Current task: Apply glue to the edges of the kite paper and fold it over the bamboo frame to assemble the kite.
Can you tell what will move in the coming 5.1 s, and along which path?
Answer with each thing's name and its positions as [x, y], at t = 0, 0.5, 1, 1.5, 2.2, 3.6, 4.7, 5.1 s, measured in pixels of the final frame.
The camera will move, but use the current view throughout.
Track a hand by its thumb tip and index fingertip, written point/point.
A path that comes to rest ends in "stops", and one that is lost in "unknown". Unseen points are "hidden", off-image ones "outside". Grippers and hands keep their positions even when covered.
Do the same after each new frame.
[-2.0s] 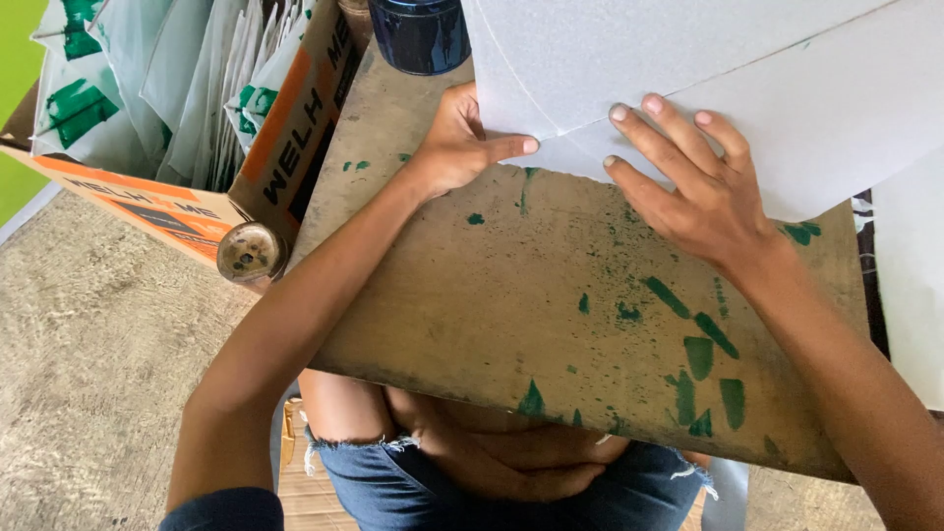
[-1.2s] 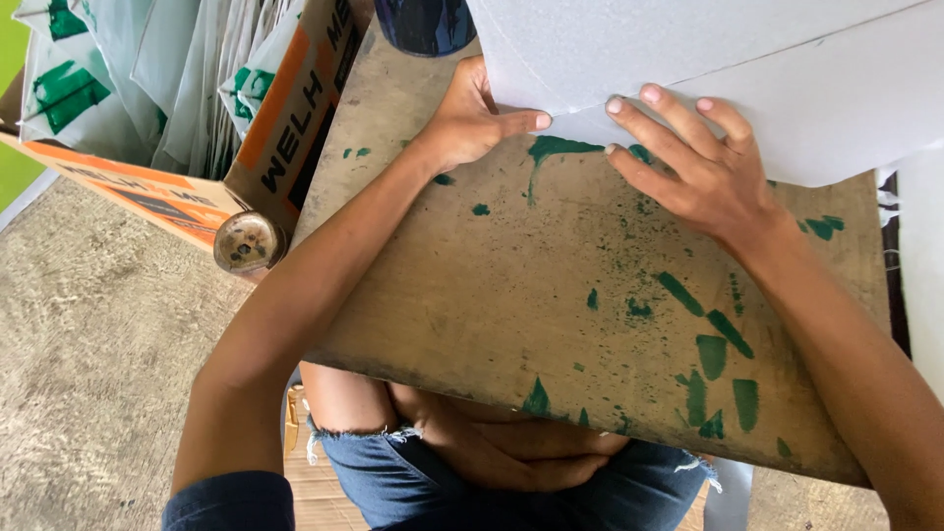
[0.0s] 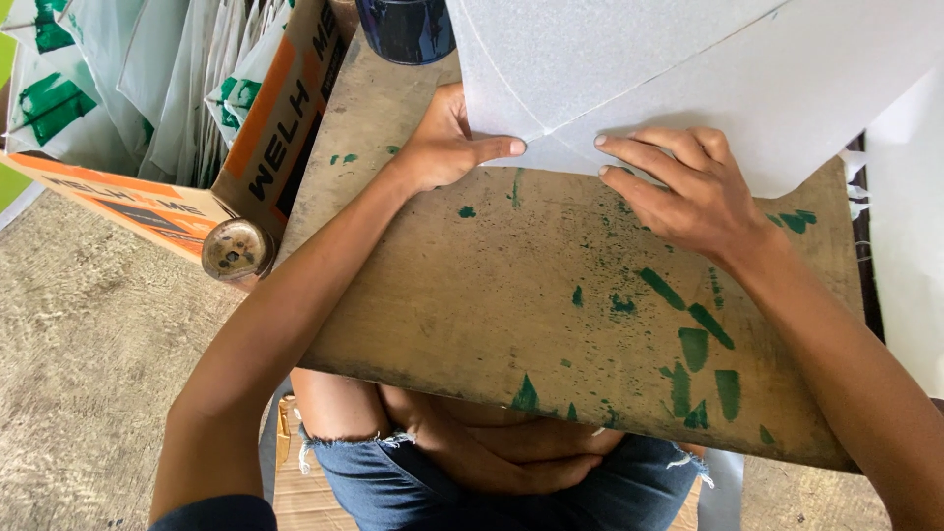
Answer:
white paper kite with bamboo frame: [693, 62] [689, 64] [670, 59] [652, 45] [649, 65] [650, 88] [618, 96] [607, 94]
left hand: [526, 148]/[521, 109] [522, 156]/[512, 129] [514, 181]/[509, 148] [507, 181]/[503, 171] [495, 184]/[499, 157] [498, 215]/[493, 146] [503, 239]/[496, 148] [509, 239]/[504, 146]
right hand: [611, 162]/[607, 171] [618, 192]/[617, 193] [589, 224]/[576, 235] [570, 219]/[551, 225] [574, 226]/[555, 232] [574, 225]/[545, 230] [550, 274]/[521, 275] [550, 294]/[506, 283]

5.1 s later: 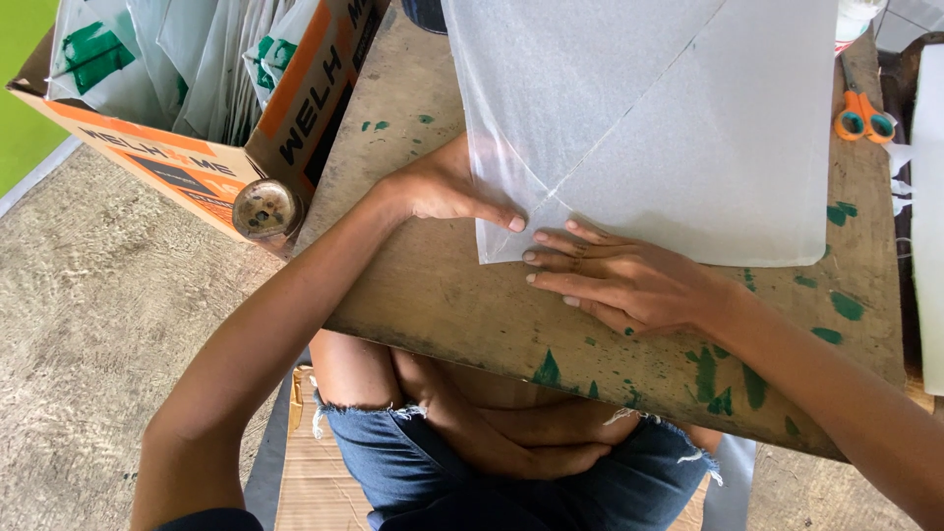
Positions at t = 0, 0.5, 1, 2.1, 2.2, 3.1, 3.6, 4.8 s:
left hand: [532, 238]/[531, 141] [517, 231]/[517, 135] [531, 221]/[523, 164] [517, 281]/[520, 274] [514, 278]/[514, 272] [509, 273]/[513, 273] [513, 265]/[523, 263] [516, 265]/[510, 267]
right hand: [571, 297]/[526, 283] [573, 302]/[533, 291] [570, 301]/[529, 291] [579, 308]/[530, 295] [578, 307]/[534, 294] [583, 305]/[548, 295] [579, 304]/[547, 293] [585, 300]/[558, 290]

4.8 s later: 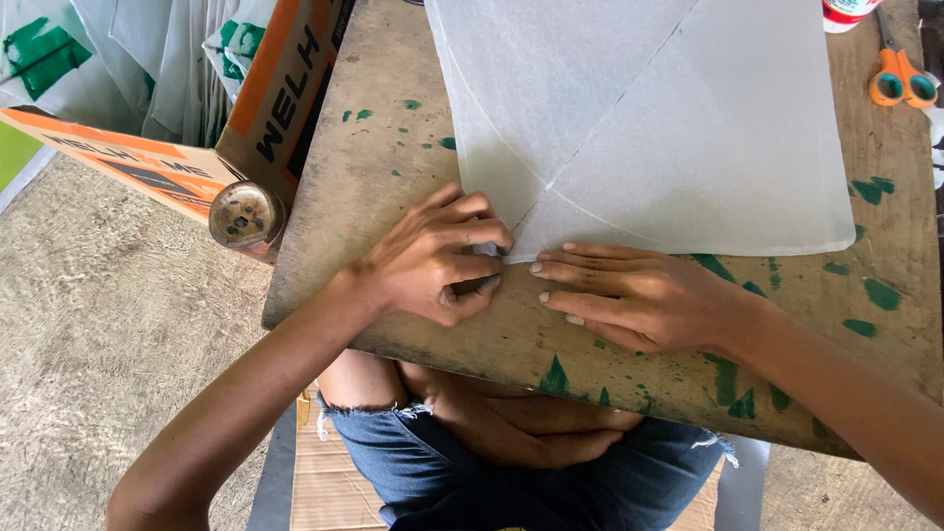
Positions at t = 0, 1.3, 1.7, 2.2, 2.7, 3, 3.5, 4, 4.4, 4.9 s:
white paper kite with bamboo frame: [627, 91] [630, 88] [631, 86] [622, 86] [618, 90] [614, 89] [609, 96] [609, 96] [608, 93] [602, 109]
left hand: [498, 278]/[493, 280] [494, 283]/[490, 283] [494, 289]/[471, 284] [504, 293]/[486, 286] [517, 305]/[500, 291] [516, 307]/[502, 294] [533, 304]/[520, 292] [579, 296]/[578, 280] [594, 288]/[592, 273] [598, 290]/[594, 282]
right hand: [576, 315]/[545, 305] [567, 318]/[533, 300] [570, 315]/[538, 298] [591, 333]/[565, 308] [606, 319]/[591, 298] [601, 328]/[577, 305] [677, 281]/[648, 261] [670, 281]/[651, 254] [671, 280]/[649, 250] [670, 286]/[650, 261]

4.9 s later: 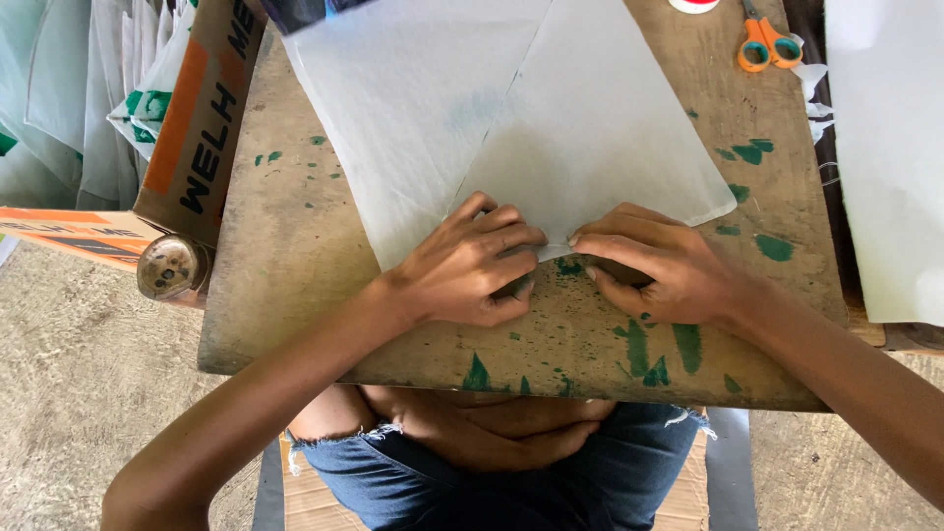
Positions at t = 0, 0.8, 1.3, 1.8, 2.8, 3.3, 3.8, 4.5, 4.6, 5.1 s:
white paper kite with bamboo frame: [499, 111] [497, 124] [497, 126] [499, 125] [503, 119] [508, 118] [509, 126] [511, 130] [509, 128] [507, 138]
left hand: [530, 278]/[526, 271] [526, 293]/[536, 269] [512, 302]/[520, 277] [540, 306]/[538, 285] [551, 308]/[578, 277] [581, 304]/[612, 268] [606, 308]/[641, 272] [604, 311]/[636, 276] [588, 314]/[614, 280] [538, 317]/[541, 292]
right hand: [594, 263]/[567, 242] [594, 286]/[560, 267] [605, 277]/[574, 262] [628, 265]/[591, 238] [658, 271]/[619, 233] [679, 258]/[651, 218] [683, 258]/[658, 217] [693, 256]/[668, 210] [688, 260]/[661, 215] [630, 290]/[587, 281]

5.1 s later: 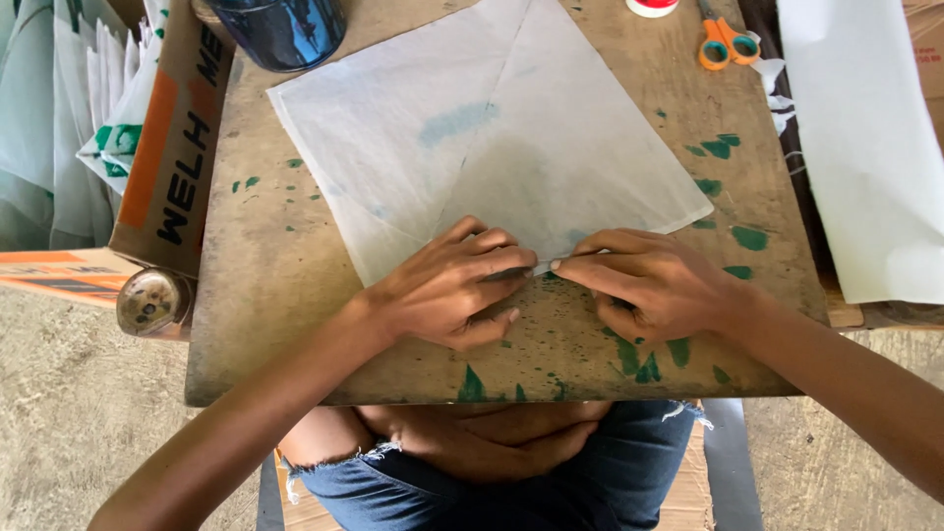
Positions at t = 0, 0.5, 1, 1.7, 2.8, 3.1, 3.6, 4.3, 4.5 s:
left hand: [518, 312]/[520, 288] [494, 317]/[491, 301] [438, 342]/[436, 327] [415, 358]/[412, 343] [407, 368]/[409, 347] [408, 371]/[411, 347] [404, 374]/[409, 350] [419, 353]/[414, 332] [426, 347]/[414, 328]
right hand: [605, 279]/[563, 273] [572, 279]/[526, 280] [511, 302]/[460, 311] [487, 320]/[427, 332] [480, 334]/[420, 339] [478, 334]/[421, 340] [483, 333]/[426, 333] [504, 306]/[449, 302] [515, 304]/[465, 302]

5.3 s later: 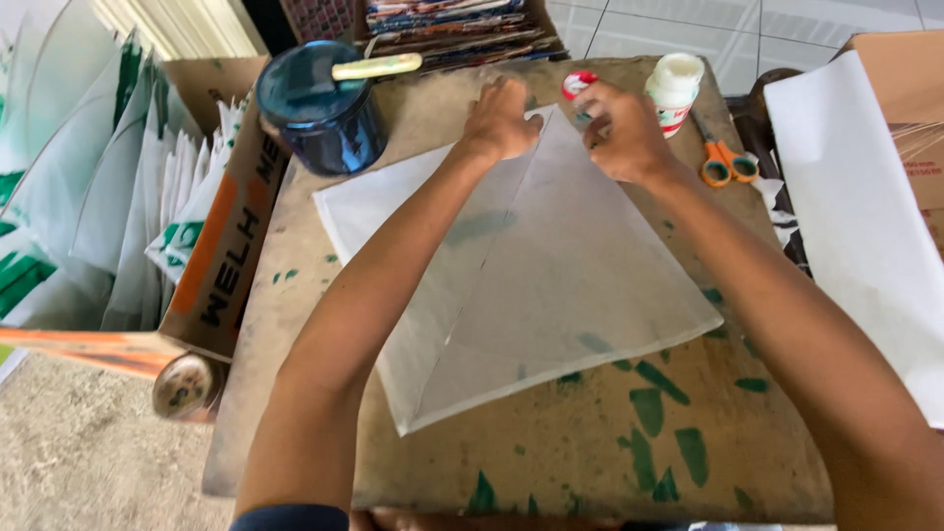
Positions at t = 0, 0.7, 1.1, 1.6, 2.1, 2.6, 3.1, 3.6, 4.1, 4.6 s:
white paper kite with bamboo frame: [501, 265] [509, 280] [507, 284] [497, 273] [497, 222] [574, 60] [596, 291] [508, 301] [518, 311] [514, 314]
left hand: [537, 121]/[527, 123] [540, 119]/[542, 122] [564, 108]/[554, 83] [582, 62]/[577, 66] outside outside [215, 46]/[226, 24] [231, 112]/[247, 109] [528, 195]/[525, 175] [523, 148]/[526, 142]
right hand: [603, 143]/[573, 107] [580, 120]/[559, 93] [569, 114]/[572, 71] [573, 81]/[584, 34] outside outside [558, 67]/outside [549, 186]/[545, 134] [577, 195]/[570, 168] [597, 198]/[589, 172]

